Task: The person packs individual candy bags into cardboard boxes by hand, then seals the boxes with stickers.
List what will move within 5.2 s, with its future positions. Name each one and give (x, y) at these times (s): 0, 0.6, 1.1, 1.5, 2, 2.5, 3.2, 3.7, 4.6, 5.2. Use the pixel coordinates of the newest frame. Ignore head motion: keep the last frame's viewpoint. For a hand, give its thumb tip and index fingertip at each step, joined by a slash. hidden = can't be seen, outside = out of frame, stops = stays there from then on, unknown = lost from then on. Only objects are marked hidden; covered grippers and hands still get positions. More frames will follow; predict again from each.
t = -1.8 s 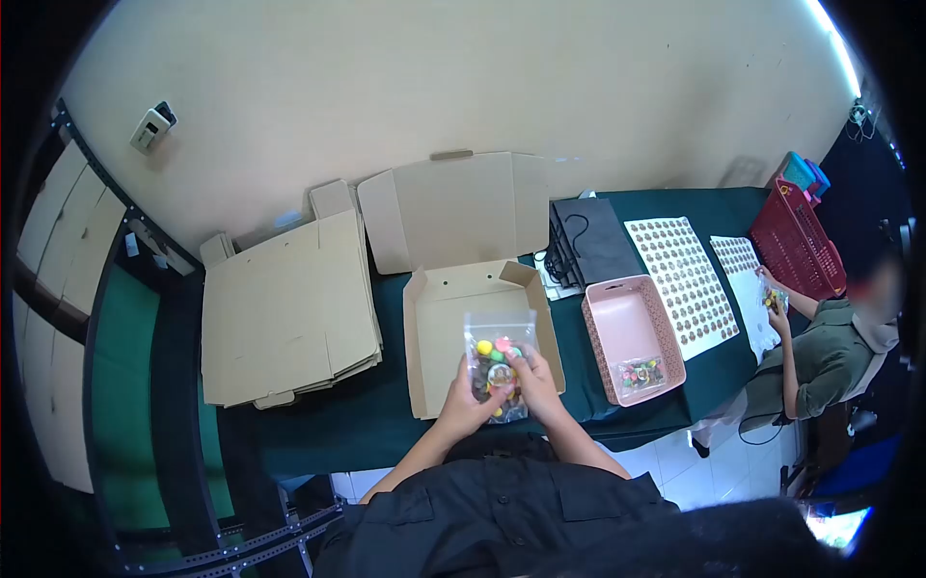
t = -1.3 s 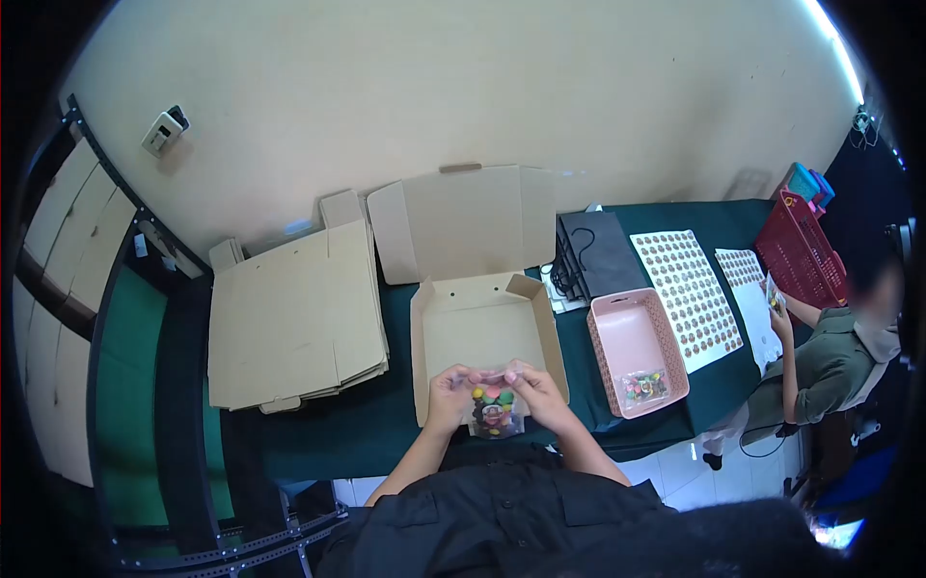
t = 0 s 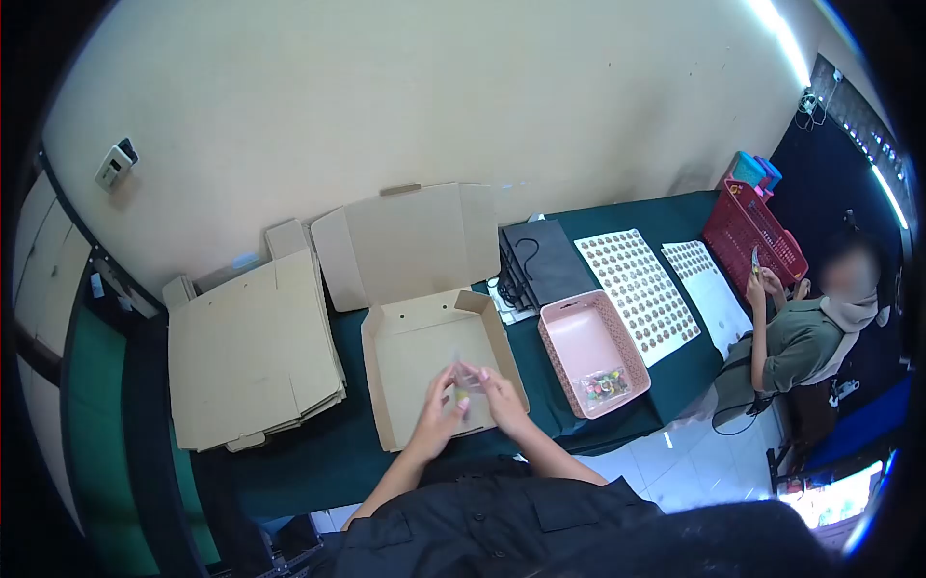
clear bag of colorful candy: (463, 386) (458, 410) (470, 390) (484, 404) (466, 397) (481, 397) (477, 422) (477, 399) (478, 398) (464, 412)
left hand: (464, 400)/(450, 368) (440, 386)/(441, 382) (469, 405)/(464, 388) (465, 398)/(458, 388) (470, 411)/(461, 382) (426, 388)/(437, 373) (448, 395)/(459, 389) (466, 404)/(465, 390) (432, 387)/(427, 371) (435, 395)/(451, 392)
right hand: (485, 368)/(466, 362) (476, 374)/(465, 385) (475, 393)/(472, 374) (491, 378)/(483, 380) (466, 387)/(483, 355) (490, 373)/(471, 373) (472, 390)/(468, 387) (508, 368)/(496, 352) (494, 381)/(481, 367) (473, 384)/(460, 384)

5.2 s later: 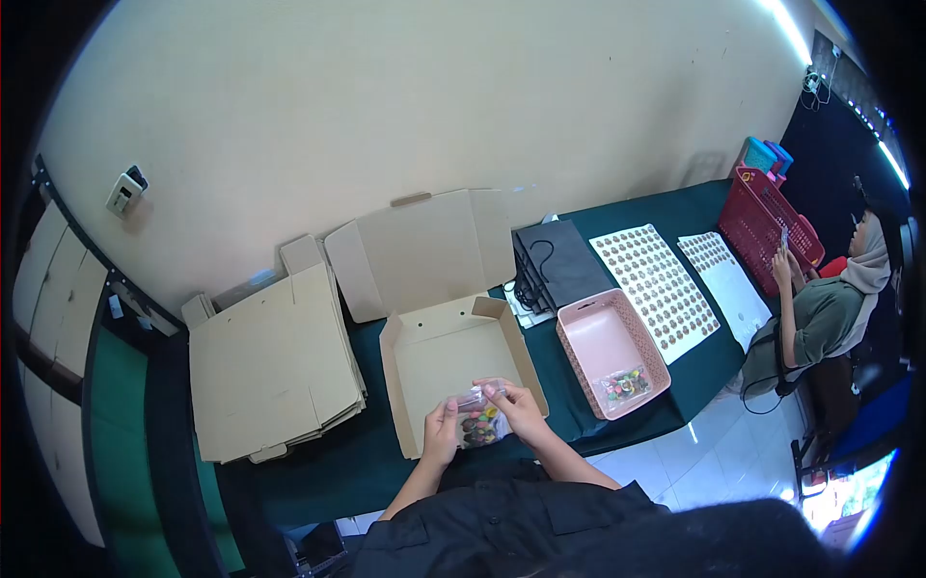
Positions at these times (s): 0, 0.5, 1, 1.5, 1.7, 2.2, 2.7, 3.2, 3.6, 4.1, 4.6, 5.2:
clear bag of colorful candy: (479, 419) (460, 391) (465, 402) (470, 426) (446, 417) (430, 425) (435, 416) stops
clear bag of colorful candy: (625, 384) (625, 384) (625, 384) (625, 384) (625, 384) (625, 384) (625, 384) (618, 365) (558, 360) (499, 393) (473, 434) (452, 464)
left hand: (451, 402)/(468, 398) (469, 406)/(451, 386) (455, 403)/(456, 391) (448, 400)/(456, 403) (409, 389)/(428, 389) (410, 426)/(404, 417) (397, 418)/(406, 409) (470, 406)/(478, 406) (526, 402)/(520, 380) (491, 401)/(488, 388) (480, 447)/(464, 414) (431, 425)/(441, 424)
right hand: (489, 391)/(476, 390) (504, 377)/(489, 361) (484, 392)/(472, 390) (486, 400)/(474, 397) (468, 431)/(461, 422) (437, 439)/(435, 399) (591, 364)/(596, 338) (620, 377)/(626, 373) (553, 379)/(554, 368) (505, 399)/(500, 388) (485, 420)/(474, 411) (464, 420)/(454, 430)

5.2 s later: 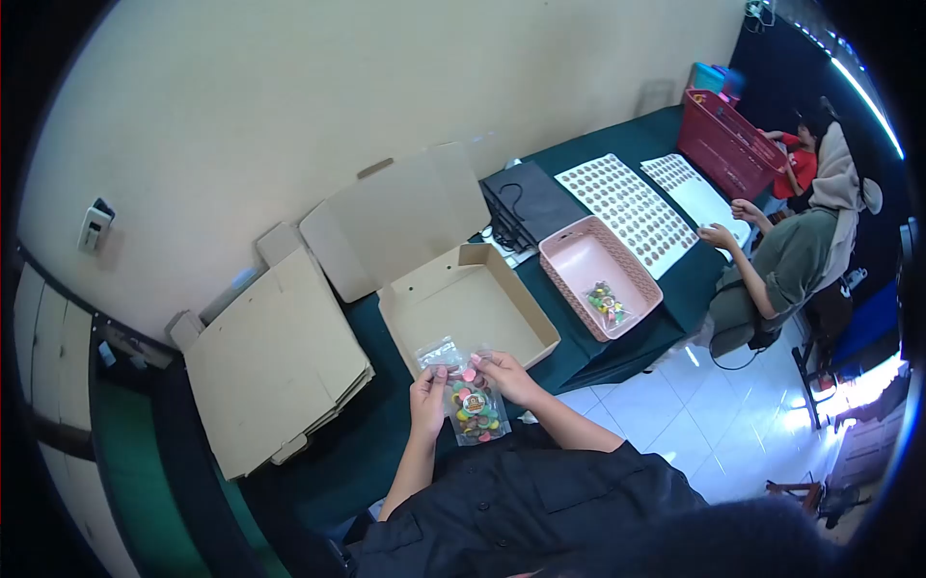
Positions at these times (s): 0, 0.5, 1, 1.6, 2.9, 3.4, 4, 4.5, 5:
clear bag of colorful candy: (475, 403) (438, 363) (442, 372) (409, 357) (429, 355) (448, 364) (469, 335) (468, 336) (471, 344)
left hand: (445, 369)/(454, 368) (454, 373)/(438, 344) (419, 362)/(435, 355) (412, 360)/(415, 353) (433, 369)/(427, 343) (457, 368)/(451, 359) (460, 367)/(434, 346) (463, 341)/(461, 333) (485, 347)/(458, 334)
right hand: (475, 359)/(468, 372) (454, 364)/(447, 350) (449, 336)/(440, 351) (427, 346)/(422, 330) (452, 349)/(439, 326) (444, 361)/(443, 345) (480, 308)/(458, 320) (476, 334)/(464, 319) (472, 319)/(467, 327)

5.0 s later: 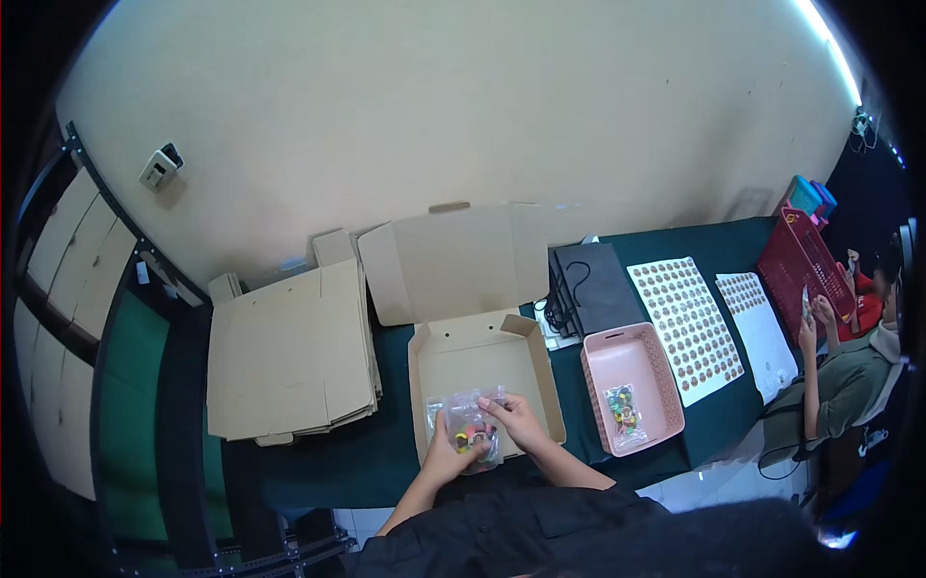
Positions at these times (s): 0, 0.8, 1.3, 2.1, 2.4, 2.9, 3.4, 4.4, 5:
clear bag of colorful candy: (472, 429) (444, 429) (450, 434) (472, 408) (474, 398) (460, 419) (451, 419) stops
clear bag of colorful candy: (624, 413) (624, 413) (624, 413) (624, 413) (624, 413) (624, 413) (624, 413) (489, 395) (478, 411)
left hand: (484, 436)/(465, 412) (482, 430)/(464, 395) (451, 423)/(471, 421) (476, 425)/(465, 401) (459, 423)/(439, 401) (460, 442)/(431, 423) (458, 443)/(439, 420) (493, 426)/(483, 404) (471, 419)/(471, 403)
right hand: (483, 404)/(477, 408) (482, 418)/(475, 395) (493, 408)/(487, 411) (489, 424)/(472, 428) (497, 409)/(492, 407) (487, 434)/(480, 421) (576, 378)/(575, 370) (506, 405)/(508, 391) (482, 423)/(487, 387)

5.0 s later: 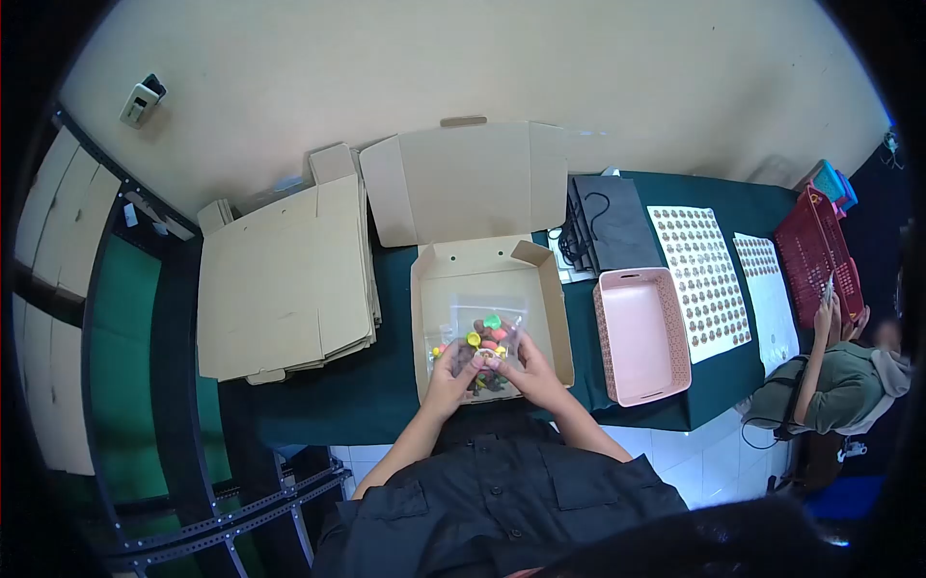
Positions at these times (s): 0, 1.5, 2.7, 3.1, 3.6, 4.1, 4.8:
clear bag of colorful candy: (488, 347) (487, 351) (504, 360) (495, 386) (512, 349) (492, 363) (487, 356)
left hand: (480, 358)/(481, 338) (496, 373)/(479, 342) (510, 383)/(493, 353) (485, 362)/(487, 354) (449, 356)/(457, 335) (488, 360)/(491, 358) (497, 370)/(488, 336)
right hand: (493, 363)/(500, 321) (489, 358)/(484, 349) (509, 345)/(497, 344) (500, 361)/(491, 358) (530, 344)/(515, 323) (499, 356)/(495, 345) (500, 353)/(495, 333)

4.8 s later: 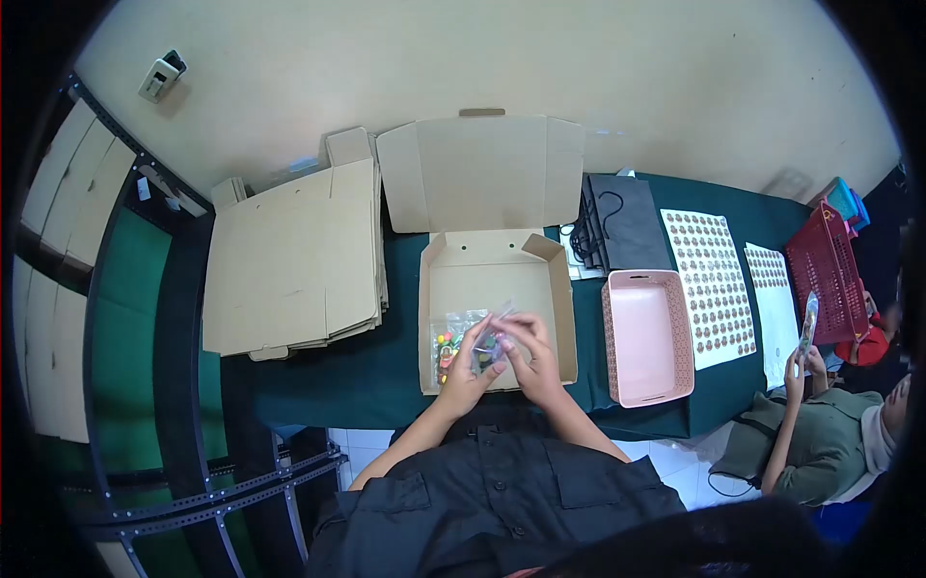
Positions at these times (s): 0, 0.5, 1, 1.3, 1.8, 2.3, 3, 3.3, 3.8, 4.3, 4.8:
clear bag of colorful candy: (492, 342) (505, 380) (496, 346) (499, 345) (532, 333) (491, 350) (492, 351) (492, 351) hidden hidden hidden
clear bag of colorful candy: hidden hidden (657, 362) (657, 362) (657, 362) (657, 362) (658, 354) (649, 358) (526, 327) (490, 338) (493, 338)
left hand: (501, 358)/(494, 324) (481, 348)/(496, 341) (487, 349)/(489, 332) (498, 356)/(496, 333) (474, 356)/(464, 339) (465, 370)/(458, 359) (464, 366)/(460, 361) (464, 366)/(461, 358) (508, 345)/(506, 323) (494, 346)/(490, 325) (484, 341)/(485, 326)
right hand: (505, 341)/(501, 321) (515, 335)/(494, 337) (508, 346)/(499, 327) (508, 342)/(498, 332) (541, 323)/(535, 320) (497, 358)/(510, 330) (671, 347)/(683, 337) (651, 353)/(669, 346) (533, 334)/(535, 314) (506, 345)/(500, 330) (505, 340)/(497, 334)

